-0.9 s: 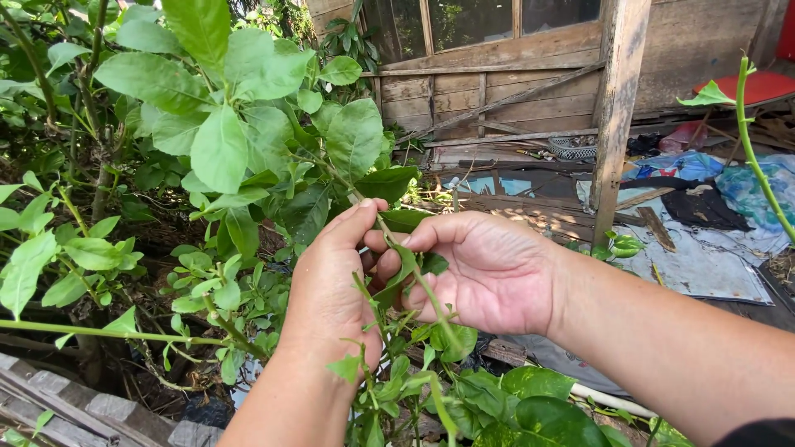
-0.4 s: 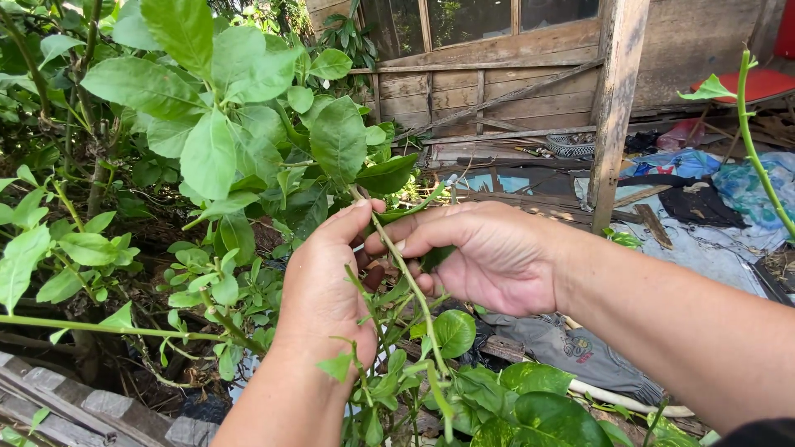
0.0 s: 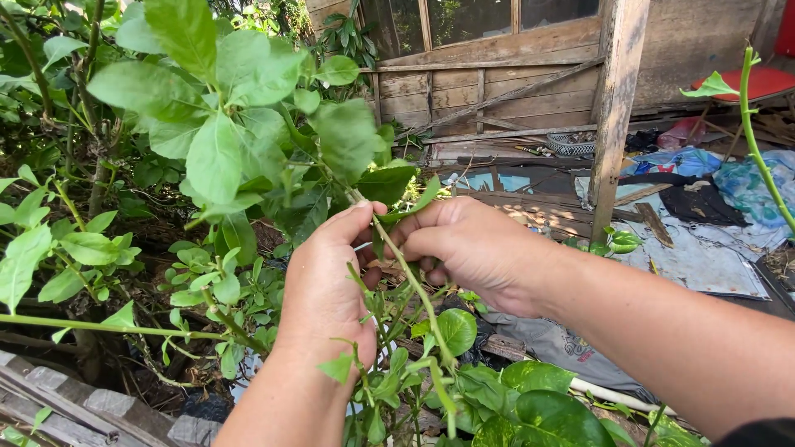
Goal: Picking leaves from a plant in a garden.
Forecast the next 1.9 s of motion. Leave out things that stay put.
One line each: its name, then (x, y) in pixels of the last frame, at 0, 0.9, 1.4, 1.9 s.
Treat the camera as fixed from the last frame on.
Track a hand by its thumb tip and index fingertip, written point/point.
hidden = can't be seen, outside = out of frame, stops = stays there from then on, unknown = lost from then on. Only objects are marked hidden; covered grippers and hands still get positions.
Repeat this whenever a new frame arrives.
left hand: (359, 207)/(380, 210) (378, 226)/(379, 236) (393, 225)/(378, 225) (395, 230)/(385, 229)
right hand: (399, 253)/(382, 257) (388, 253)/(382, 246) (398, 245)/(382, 244) (401, 243)/(391, 239)

